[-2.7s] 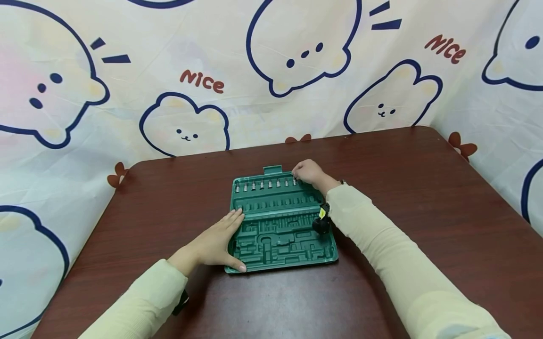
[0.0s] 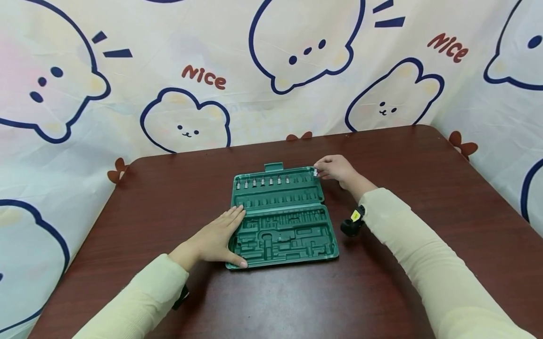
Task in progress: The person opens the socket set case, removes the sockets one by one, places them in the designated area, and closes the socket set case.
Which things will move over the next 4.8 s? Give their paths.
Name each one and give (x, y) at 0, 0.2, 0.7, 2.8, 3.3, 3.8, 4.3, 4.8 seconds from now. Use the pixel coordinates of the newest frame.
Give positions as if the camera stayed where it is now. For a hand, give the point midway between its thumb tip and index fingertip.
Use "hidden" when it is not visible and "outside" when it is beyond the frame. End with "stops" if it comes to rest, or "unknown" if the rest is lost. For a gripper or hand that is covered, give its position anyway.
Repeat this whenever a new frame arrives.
small silver bit socket: (316, 172) (323, 170) (340, 171) (353, 182) stops
right hand: (309, 165) (317, 164) (334, 165) (345, 178) (345, 176) (344, 170) (327, 164) (303, 158)

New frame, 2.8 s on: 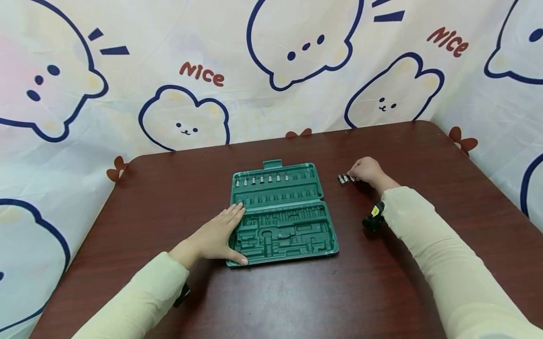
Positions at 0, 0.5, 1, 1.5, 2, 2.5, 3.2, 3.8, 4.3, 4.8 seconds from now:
right hand: (344, 174) (345, 173) (344, 166) (327, 161) (303, 155) (286, 162) (283, 171) (282, 172) stops

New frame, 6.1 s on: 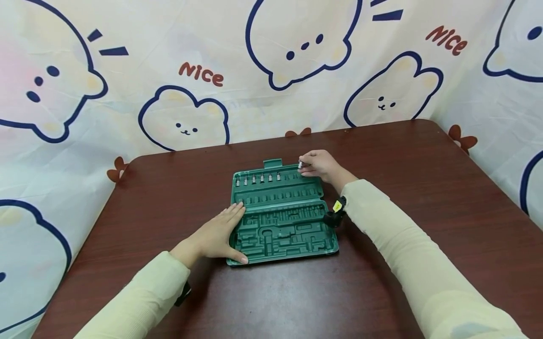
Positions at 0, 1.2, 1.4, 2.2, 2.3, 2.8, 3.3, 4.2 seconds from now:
small silver bit socket: (300, 165) (341, 166) (347, 167) (362, 173) (362, 174) (360, 176) stops
right hand: (294, 158) (335, 160) (340, 161) (355, 166) stops

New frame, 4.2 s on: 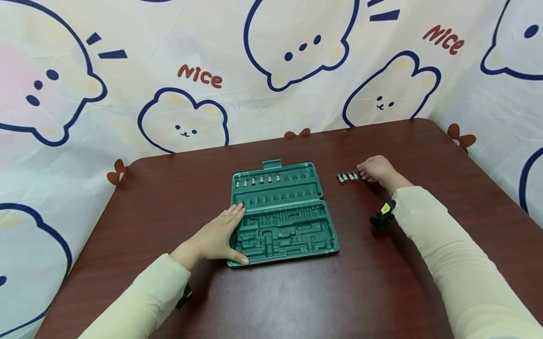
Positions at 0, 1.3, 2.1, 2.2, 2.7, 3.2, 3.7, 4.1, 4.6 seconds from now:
right hand: (352, 168) (319, 163) (288, 165) (285, 165) (275, 165) (274, 170) stops

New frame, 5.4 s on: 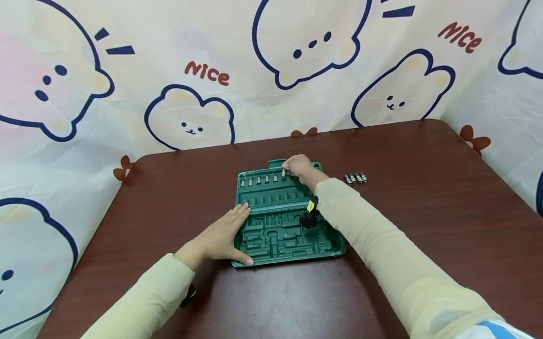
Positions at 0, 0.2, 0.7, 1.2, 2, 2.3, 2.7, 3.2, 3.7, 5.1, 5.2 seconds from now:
small silver bit socket: (283, 173) (284, 172) (290, 171) (303, 173) (342, 171) (351, 171) (364, 172) (371, 176) stops
right hand: (278, 165) (278, 164) (285, 164) (299, 165) (337, 164) (346, 164) (358, 163) (364, 167) stops

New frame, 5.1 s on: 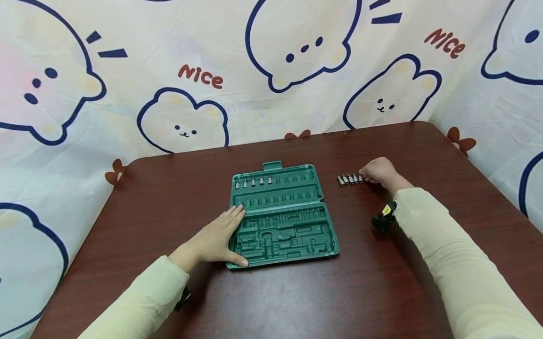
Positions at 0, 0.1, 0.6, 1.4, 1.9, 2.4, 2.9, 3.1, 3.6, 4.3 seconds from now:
right hand: (355, 172) (355, 171) (349, 164) (298, 165) (276, 171) (265, 171) (266, 173) (261, 174) stops

